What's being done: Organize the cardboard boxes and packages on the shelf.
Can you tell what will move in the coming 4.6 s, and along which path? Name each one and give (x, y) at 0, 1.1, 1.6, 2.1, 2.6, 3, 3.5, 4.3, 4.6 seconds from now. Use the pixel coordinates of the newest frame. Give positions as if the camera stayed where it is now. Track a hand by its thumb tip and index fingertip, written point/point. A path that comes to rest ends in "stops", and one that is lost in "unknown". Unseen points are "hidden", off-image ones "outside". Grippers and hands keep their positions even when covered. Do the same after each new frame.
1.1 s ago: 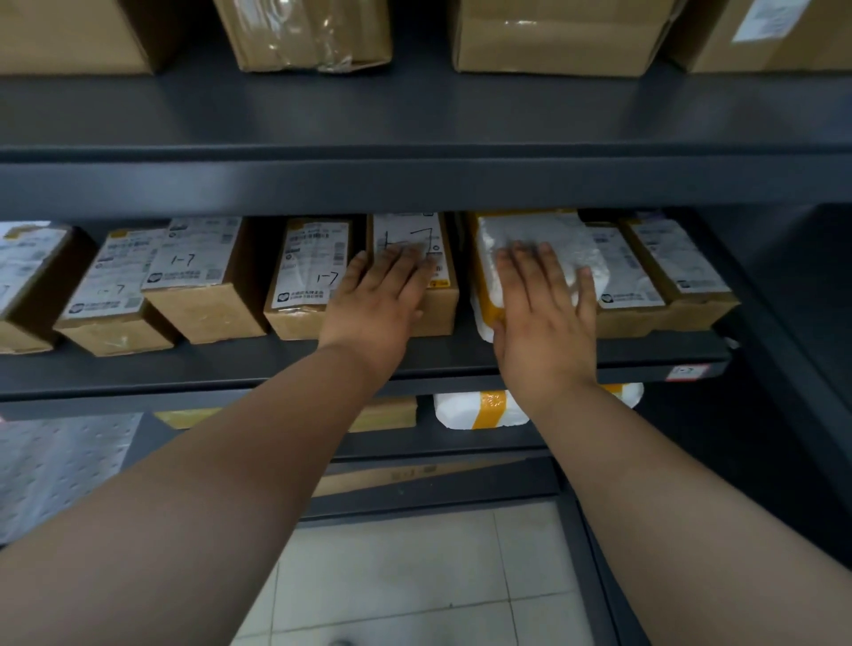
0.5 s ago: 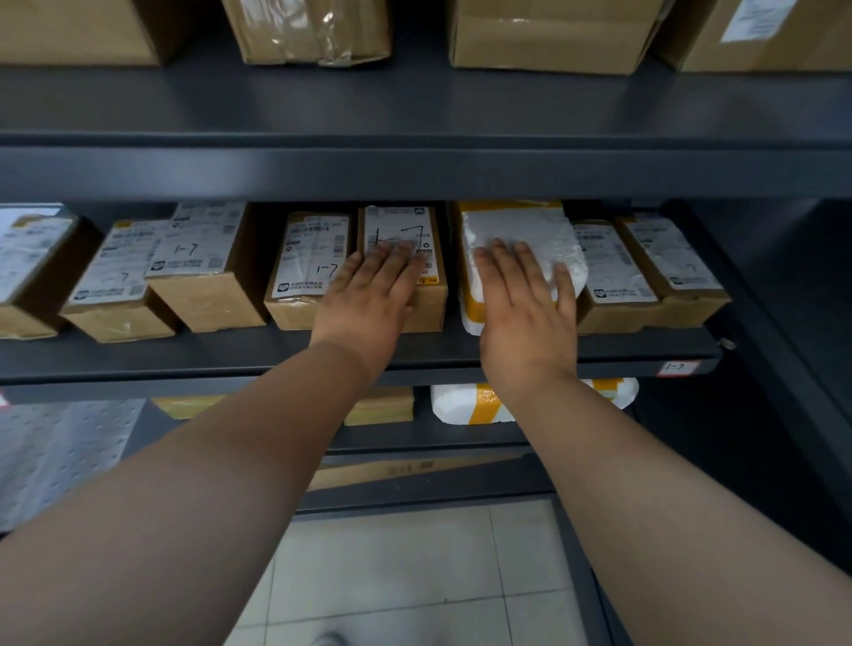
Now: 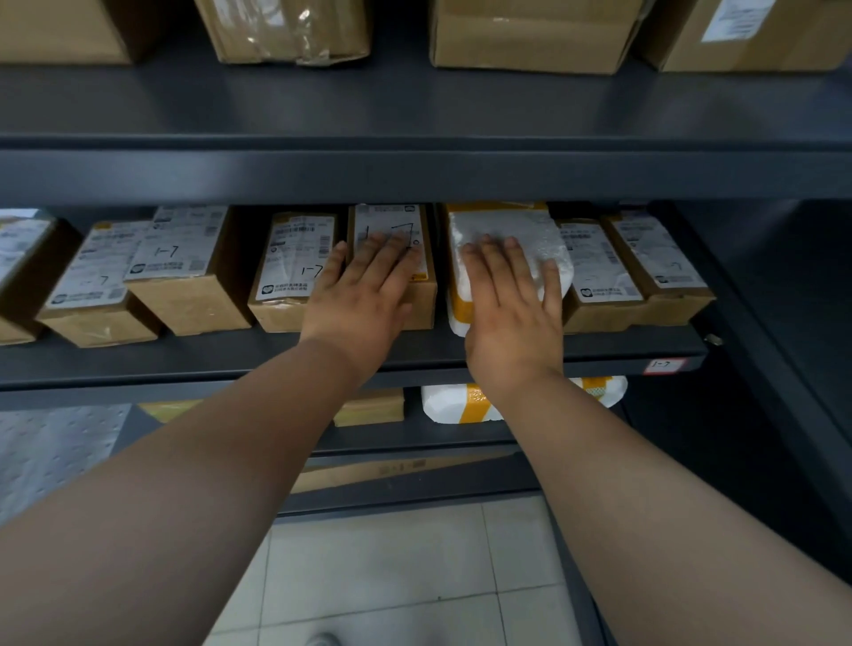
small flat cardboard box with white label: (598, 274) (612, 261) (589, 260) (586, 254) (583, 273) (583, 273) (583, 273) hidden hidden
narrow cardboard box with white label: (659, 265) (672, 259) (649, 257) (647, 252) (643, 254) (643, 254) (643, 254) hidden hidden
left hand: (409, 292)/(414, 230) (621, 345)/(620, 295) (626, 313)/(625, 258) (636, 308)/(634, 251) (640, 366)/(643, 299) (481, 478)/(495, 405) (228, 510)/(239, 446) (200, 400)/(193, 368) (195, 397)/(193, 366)
right hand: (482, 325)/(475, 240) (652, 336)/(658, 265) (658, 325)/(663, 262) (653, 317)/(664, 249) (642, 370)/(640, 305) (490, 463)/(493, 390) (278, 512)/(282, 450) (250, 419)/(261, 393) (255, 422)/(266, 397)

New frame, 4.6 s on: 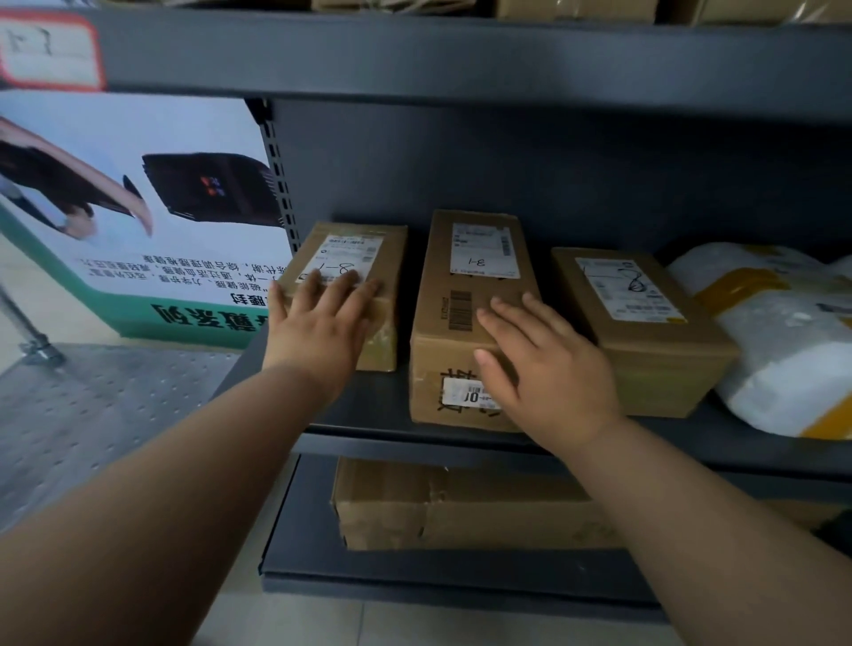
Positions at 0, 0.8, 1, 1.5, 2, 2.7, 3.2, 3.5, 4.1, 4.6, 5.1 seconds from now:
rounded white foam package with yellow tape: (775, 333) (775, 333) (775, 333) (775, 333) (775, 333) (775, 333) (775, 333) (775, 333) (775, 333) (798, 325) (772, 324)
left hand: (368, 311)/(370, 268) (548, 270)/(537, 225) (571, 325)/(557, 285) (571, 327)/(560, 286) (574, 322)/(556, 287) (802, 350)/(797, 292) outside outside outside outside outside
right hand: (484, 347)/(486, 320) (614, 311)/(613, 272) (634, 343)/(636, 302) (636, 345)/(638, 292) (744, 358)/(784, 298) (776, 362)/(803, 302) outside outside outside outside outside

